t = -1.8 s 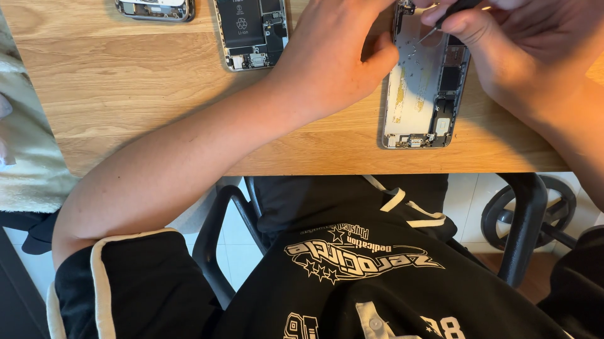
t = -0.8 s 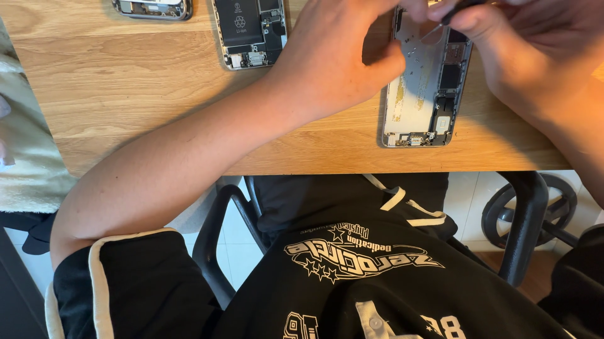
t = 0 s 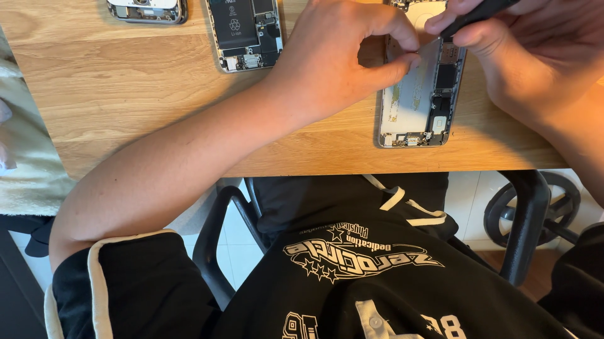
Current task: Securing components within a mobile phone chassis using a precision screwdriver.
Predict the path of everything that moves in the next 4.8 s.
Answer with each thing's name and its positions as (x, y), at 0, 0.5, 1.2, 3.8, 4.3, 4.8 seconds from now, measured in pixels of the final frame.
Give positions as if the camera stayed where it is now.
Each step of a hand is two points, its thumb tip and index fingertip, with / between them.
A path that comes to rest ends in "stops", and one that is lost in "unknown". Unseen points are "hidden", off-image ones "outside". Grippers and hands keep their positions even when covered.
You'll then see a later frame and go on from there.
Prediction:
black precision screwdriver: (475, 15) (483, 18) (480, 21) (453, 126) (473, 142) (437, 117)
open phone chassis without battery: (423, 73) (423, 73) (423, 73) hidden hidden (410, 51)
right hand: (455, 11)/(453, 21) (462, 13)/(463, 24) (459, 16)/(462, 20) (475, 157)/(443, 106) (485, 166)/(437, 141) (460, 130)/(408, 109)

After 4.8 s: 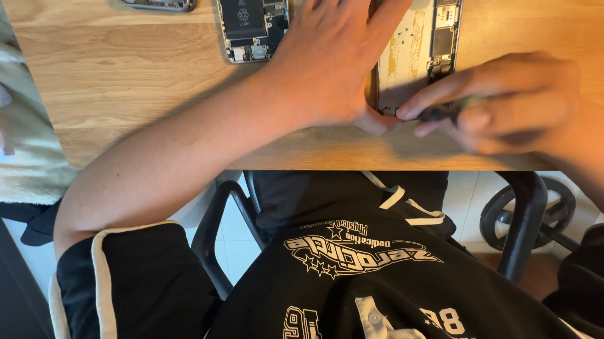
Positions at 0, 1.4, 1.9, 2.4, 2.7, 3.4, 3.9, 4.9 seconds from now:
black precision screwdriver: (444, 113) (505, 8) (506, 11) (505, 15) (506, 17) (511, 63) (475, 102) (480, 126)
open phone chassis without battery: (418, 47) (429, 61) (429, 61) (429, 61) (429, 61) (424, 57) (418, 55) (417, 53)
left hand: (393, 143)/outside (442, 54)/(440, 46) (444, 55)/(444, 46) (439, 60)/(442, 57) (440, 60)/(442, 51) (398, 147)/(446, 6) (394, 152)/(430, 5) (395, 148)/outside
right hand: (467, 126)/(415, 104) outside/(486, 6) (521, 8)/(481, 13) (490, 10)/(482, 14) (486, 15)/(490, 13) (481, 96)/(449, 79) (444, 133)/(446, 115) (510, 143)/(452, 110)

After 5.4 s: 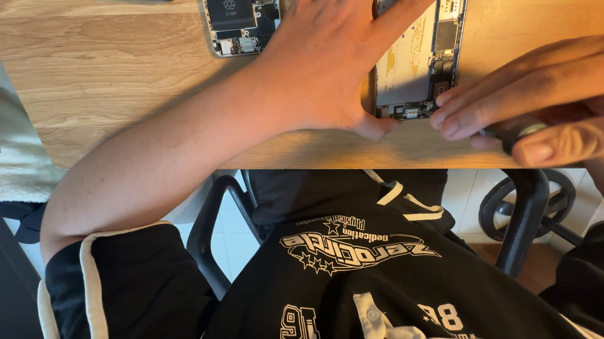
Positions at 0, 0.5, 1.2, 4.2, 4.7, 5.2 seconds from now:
black precision screwdriver: (500, 130) (463, 120) (484, 6) hidden hidden hidden
open phone chassis without battery: (418, 43) (420, 44) (439, 66) (440, 72) stops
left hand: (397, 139)/outside (386, 136)/outside (406, 154)/outside (443, 60)/(440, 54) (441, 56)/(429, 62) (440, 68)/(440, 53)
right hand: (491, 157)/(456, 136) (478, 146)/(476, 131) (474, 8)/(466, 8) unknown

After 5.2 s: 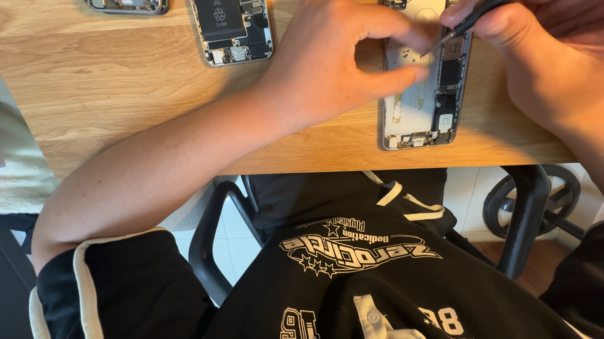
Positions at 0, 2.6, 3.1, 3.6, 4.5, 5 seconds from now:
black precision screwdriver: hidden (449, 160) (480, 163) (441, 149) (475, 26) (478, 7)
open phone chassis without battery: (427, 74) hidden hidden hidden (423, 70) (418, 54)

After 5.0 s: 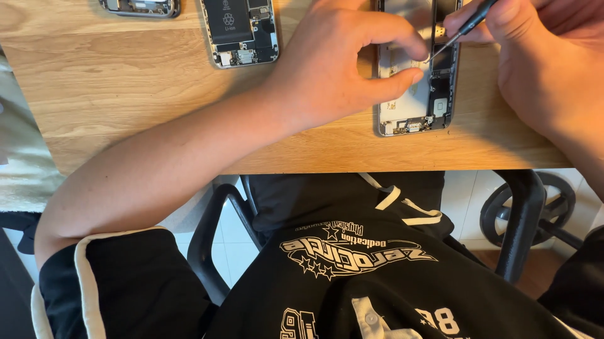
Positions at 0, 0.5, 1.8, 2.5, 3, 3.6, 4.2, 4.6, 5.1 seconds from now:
black precision screwdriver: (475, 19) (471, 24) (468, 29) (476, 34) (524, 57) (516, 61) (512, 82) (532, 84) (534, 100)
left hand: (421, 71)/(421, 62) (419, 69)/(413, 73) (418, 72)/(413, 79) (419, 97)/(433, 48) (404, 91)/(423, 84) (399, 101)/(428, 96) (386, 99)/(421, 96) (388, 95)/(422, 91) (400, 78)/(419, 78)
right hand: (502, 2)/(465, 13) (493, 9)/(457, 24) (481, 15)/(454, 30) (476, 31)/(461, 29) (483, 59)/(481, 69) (468, 72)/(473, 75) (481, 111)/(548, 88) (519, 90)/(500, 72) (551, 112)/(482, 94)

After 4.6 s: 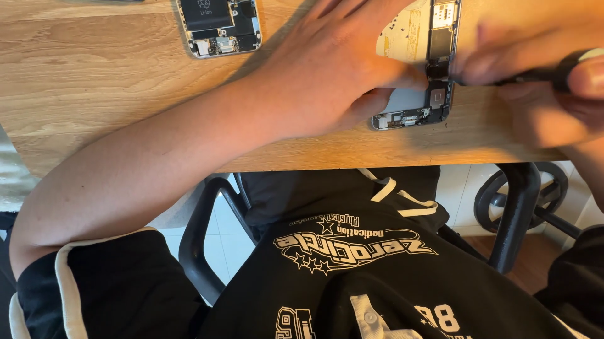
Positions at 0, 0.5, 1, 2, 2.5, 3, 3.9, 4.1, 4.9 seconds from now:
black precision screwdriver: (533, 75) (536, 94) (494, 60) outside outside outside outside outside outside
left hand: (380, 88)/(417, 84) (393, 70)/(414, 70) (366, 8)/outside unknown
right hand: (519, 81)/(500, 63) (554, 107)/(481, 87) (524, 81)/(448, 64) outside/(424, 11) unknown

